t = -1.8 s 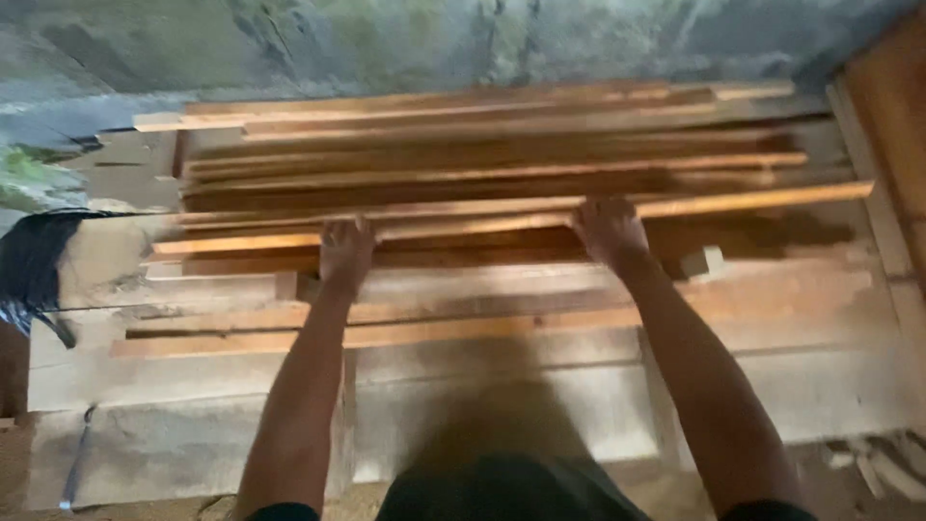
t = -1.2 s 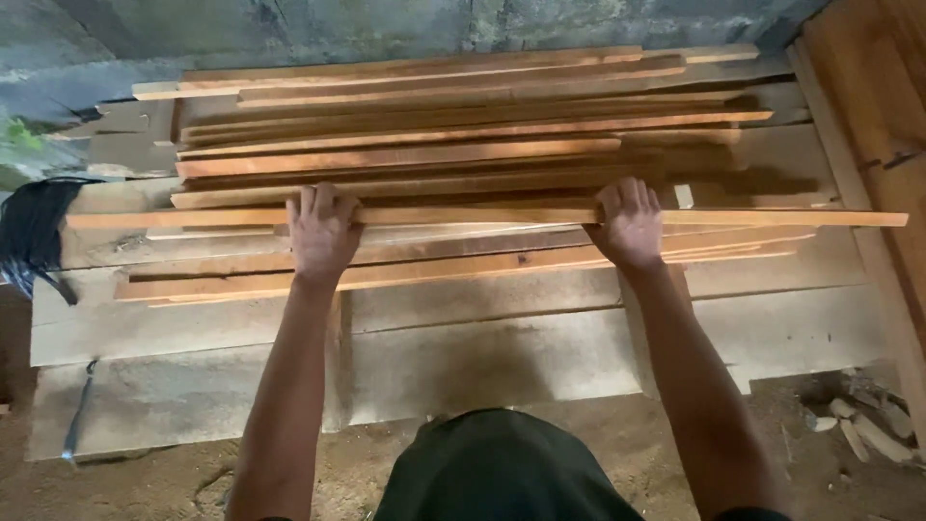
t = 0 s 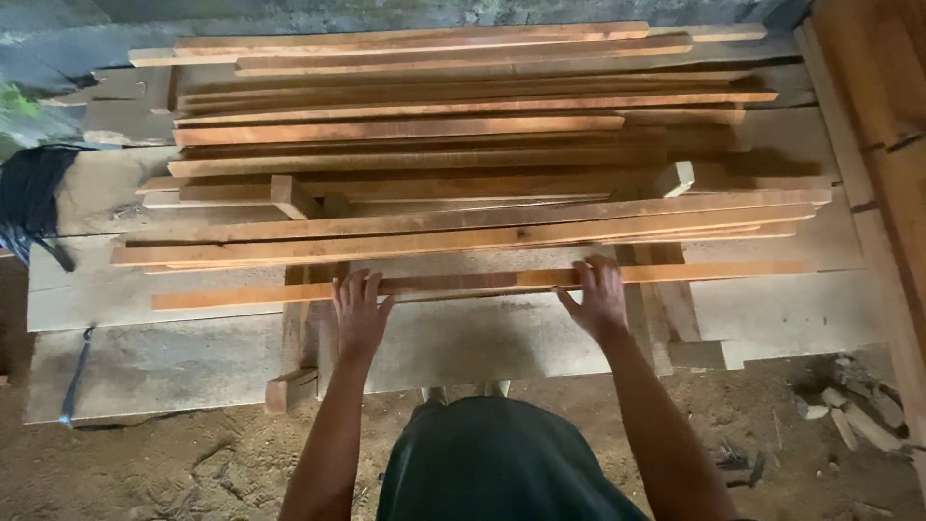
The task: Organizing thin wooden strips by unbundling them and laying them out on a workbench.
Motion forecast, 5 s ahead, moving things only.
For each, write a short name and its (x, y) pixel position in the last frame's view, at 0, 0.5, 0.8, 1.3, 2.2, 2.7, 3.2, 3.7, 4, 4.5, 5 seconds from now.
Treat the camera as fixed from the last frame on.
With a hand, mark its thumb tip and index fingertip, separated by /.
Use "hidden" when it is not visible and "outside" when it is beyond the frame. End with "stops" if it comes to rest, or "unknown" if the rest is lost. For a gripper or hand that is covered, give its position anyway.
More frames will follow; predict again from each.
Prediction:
long thin wooden strip: (485, 281) (482, 267) (485, 267) (486, 261) (487, 271) (486, 262) (483, 257) (486, 267) (490, 263) (485, 261) (483, 257)
left hand: (398, 297)/(378, 276) (364, 282)/(365, 279) (367, 275)/(368, 277) (377, 269)/(369, 266) (416, 278)/(399, 232) (414, 270)/(388, 258) (385, 268)/(385, 259) (385, 277)/(390, 266) (397, 279)/(392, 261) (389, 280)/(390, 262) (382, 269)/(383, 264)
right hand: (558, 289)/(576, 265) (572, 268)/(585, 260) (573, 268)/(585, 258) (557, 244)/(576, 248) (538, 268)/(545, 226) (529, 262)/(545, 227) (550, 254)/(548, 252) (559, 262)/(552, 250) (555, 264)/(557, 251) (556, 266)/(557, 253) (554, 256)/(559, 252)

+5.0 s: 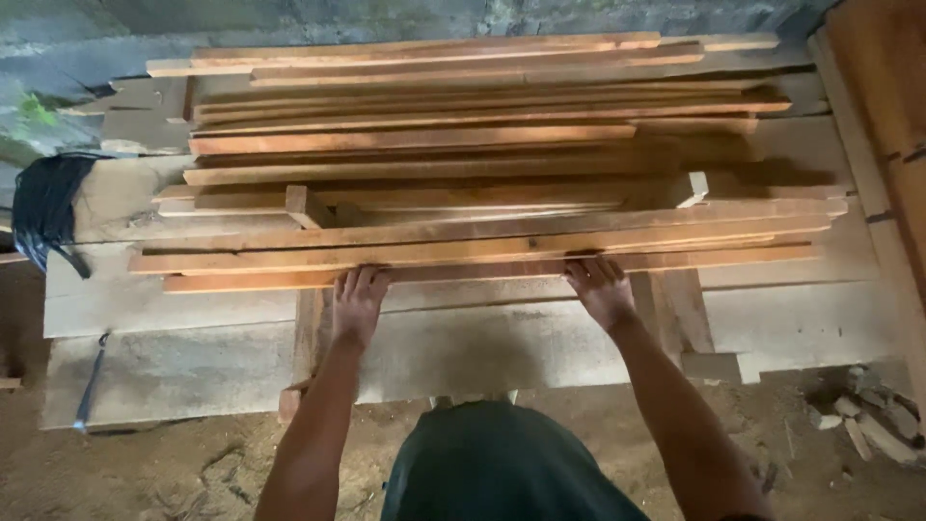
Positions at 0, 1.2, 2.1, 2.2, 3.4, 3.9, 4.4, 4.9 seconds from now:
left hand: (386, 280)/(387, 276) (401, 284)/(405, 217) (419, 224)/(395, 221) (415, 222)/(394, 221) (364, 200)/(353, 183) (360, 139)/(344, 118) (353, 114)/(338, 89) (372, 126)/(354, 91)
right hand: (562, 268)/(567, 263) (541, 277)/(535, 207) (532, 222)/(544, 213) (536, 209)/(546, 211) (524, 194)/(538, 174) (531, 134)/(539, 117) (536, 95)/(549, 73) (532, 123)/(539, 87)

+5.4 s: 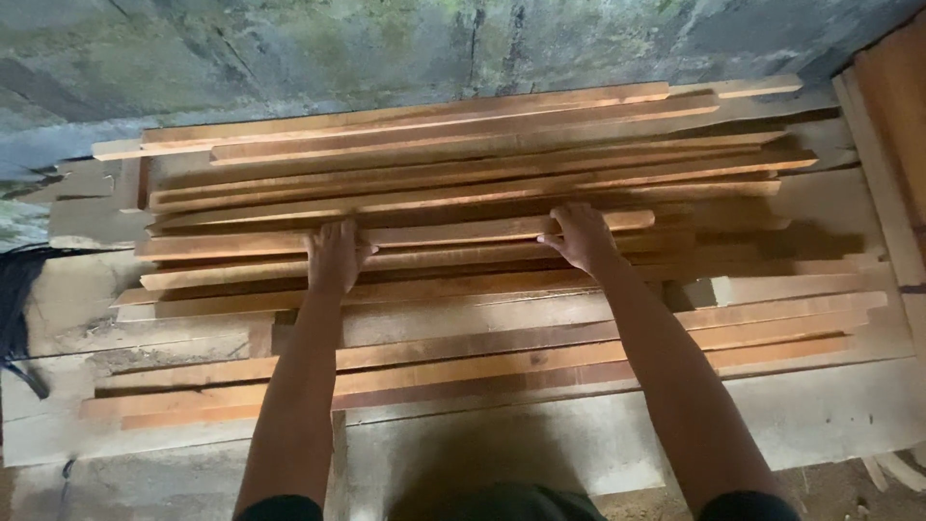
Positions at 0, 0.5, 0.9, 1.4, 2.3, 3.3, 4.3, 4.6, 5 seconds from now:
short reddish wooden strip: (396, 236) (416, 273) (447, 329) (466, 450) (460, 467) (459, 462) (452, 450) stops
left hand: (373, 246)/(353, 233) (382, 283)/(355, 262) (333, 319)/(339, 319) (391, 453)/(364, 439) (386, 479)/(371, 462) (389, 462)/(373, 403) (392, 401)/(368, 372) (380, 365)/(364, 376) (363, 365)/(366, 382)
right hand: (543, 241)/(553, 218) (554, 281)/(573, 248) (604, 329)/(612, 301) (600, 427)/(623, 419) (616, 446)/(618, 431) (607, 441)/(602, 372) (580, 392)/(588, 344) (576, 364)/(594, 354) (570, 334)/(582, 340)

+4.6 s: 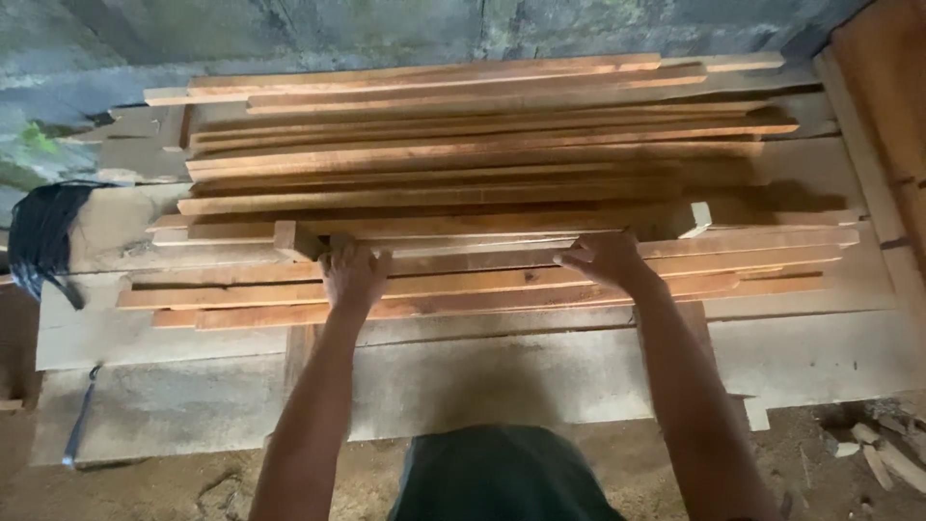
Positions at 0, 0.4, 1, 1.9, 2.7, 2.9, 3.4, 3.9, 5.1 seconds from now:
medium tan wooden strip: (428, 195) (428, 195) (428, 195) (433, 194) (485, 300) (474, 338) (466, 329) (460, 314) (466, 305)
left hand: (384, 255)/(370, 267) (369, 252)/(371, 271) (365, 227)/(358, 205) (367, 209)/(355, 194) (386, 316)/(356, 300) (388, 352)/(366, 334) (381, 340)/(366, 319) (375, 325)/(361, 280) (417, 325)/(406, 254)
right hand: (561, 261)/(578, 258) (558, 241)/(570, 251) (546, 215)/(550, 189) (569, 198)/(578, 181) (611, 302)/(628, 278) (597, 335)/(610, 314) (585, 329)/(600, 315) (585, 314)/(601, 262) (568, 319)/(560, 246)

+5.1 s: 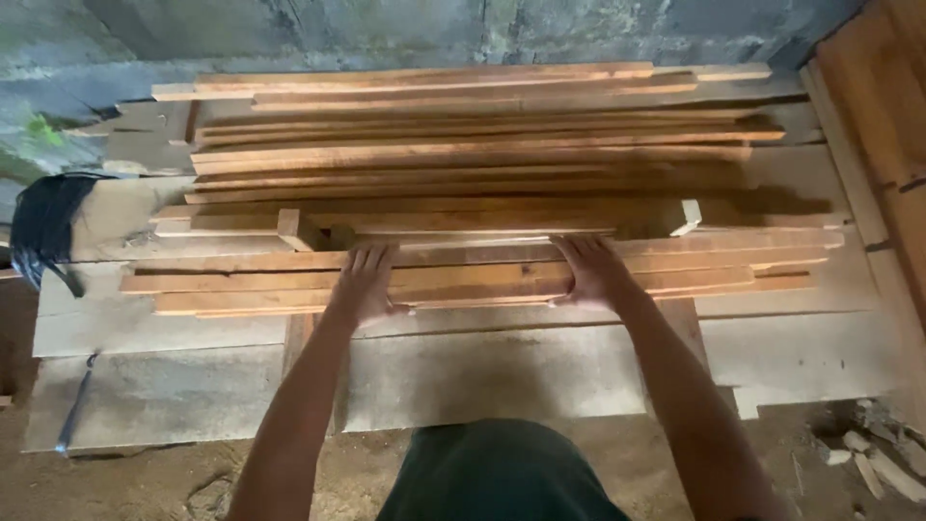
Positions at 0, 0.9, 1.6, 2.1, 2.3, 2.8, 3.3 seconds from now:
left hand: (408, 314)/(397, 244) (410, 315)/(404, 249) (420, 276)/(402, 266) (398, 257)/(390, 278) (398, 260)/(393, 277) (376, 202)/(373, 201) (372, 217)/(365, 192)
right hand: (554, 308)/(546, 237) (542, 307)/(538, 239) (530, 280)/(538, 254) (533, 254)/(554, 268) (536, 254)/(551, 258) (541, 205)/(545, 198) (545, 199)/(551, 201)

